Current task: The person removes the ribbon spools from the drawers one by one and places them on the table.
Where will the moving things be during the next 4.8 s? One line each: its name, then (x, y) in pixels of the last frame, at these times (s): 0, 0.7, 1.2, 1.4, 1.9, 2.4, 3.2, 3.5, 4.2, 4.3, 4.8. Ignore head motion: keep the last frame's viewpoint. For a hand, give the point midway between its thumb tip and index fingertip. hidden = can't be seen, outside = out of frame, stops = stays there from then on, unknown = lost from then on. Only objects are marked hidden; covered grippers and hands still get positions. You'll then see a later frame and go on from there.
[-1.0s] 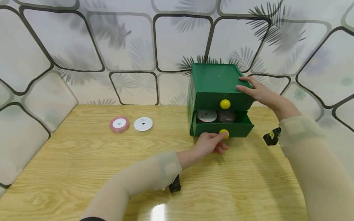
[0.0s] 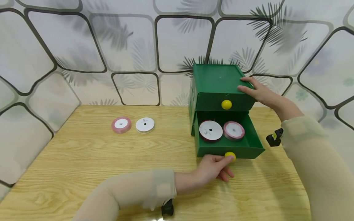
red ribbon spool with white sides: (211, 131) (211, 131) (211, 131) (211, 131) (211, 131) (211, 131) (212, 134) (213, 137) stops
left hand: (234, 162) (233, 170) (222, 175) (217, 165) (213, 126) (218, 128) (218, 133) (216, 136) (214, 138) stops

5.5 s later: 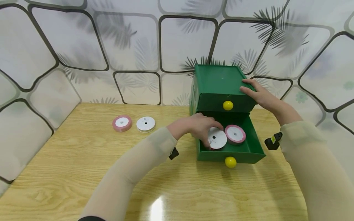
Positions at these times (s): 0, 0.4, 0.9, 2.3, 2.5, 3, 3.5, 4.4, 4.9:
red ribbon spool with white sides: (216, 138) (217, 133) (219, 126) (175, 132) (173, 130) (171, 124) (170, 122) (171, 125) (171, 124)
left hand: (217, 138) (219, 134) (222, 127) (176, 132) (174, 130) (172, 124) (171, 121) (171, 123) (173, 119)

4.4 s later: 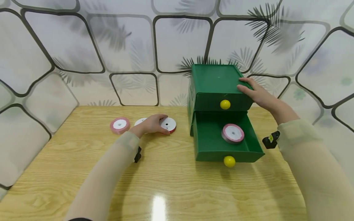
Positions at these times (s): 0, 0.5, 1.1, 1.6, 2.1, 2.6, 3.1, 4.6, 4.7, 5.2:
pink ribbon spool: (233, 133) (233, 133) (233, 133) (233, 133) (233, 133) (233, 133) (234, 133) (235, 131) (235, 131) (229, 124)
left hand: (169, 124) (171, 119) (185, 120) (210, 121) (233, 126) (237, 128) (236, 132) (235, 130) (236, 130) (229, 124)

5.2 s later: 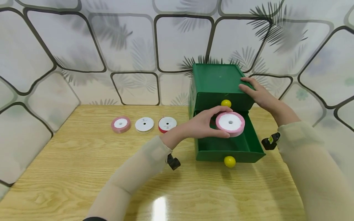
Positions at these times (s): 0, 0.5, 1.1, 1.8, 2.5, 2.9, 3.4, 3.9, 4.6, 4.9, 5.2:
pink ribbon spool: (230, 123) (205, 121) (172, 138) (141, 139) (119, 141) (112, 143) stops
left hand: (230, 123) (205, 122) (174, 138) (143, 140) (122, 141) (115, 143) (114, 145) (117, 138) (157, 146) (176, 157) (191, 165)

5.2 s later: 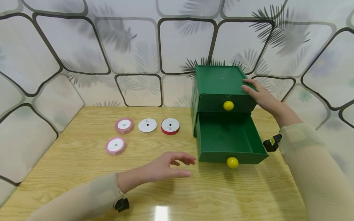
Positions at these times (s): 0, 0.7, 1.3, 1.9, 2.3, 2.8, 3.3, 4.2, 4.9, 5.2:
green middle drawer with yellow knob: (232, 152) (232, 152) (232, 152) (232, 152) (232, 149) (229, 141) (227, 131) (223, 119) stops
left hand: (194, 165) (218, 171) (233, 169) (237, 165) (238, 161) (235, 152) (232, 140) (226, 123) (224, 131) (221, 138)

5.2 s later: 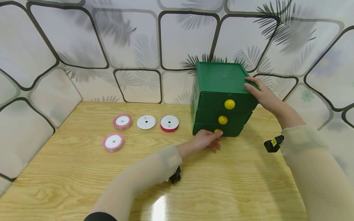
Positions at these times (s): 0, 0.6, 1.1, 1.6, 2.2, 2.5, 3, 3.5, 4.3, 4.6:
green bottom drawer with yellow knob: (220, 130) (220, 130) (220, 130) (220, 136) (222, 147) (223, 152) (224, 158) (225, 161) stops
left hand: (221, 137) (220, 137) (220, 137) (222, 145) (225, 158) (226, 163) (228, 170) (229, 173) (223, 165) (218, 147)

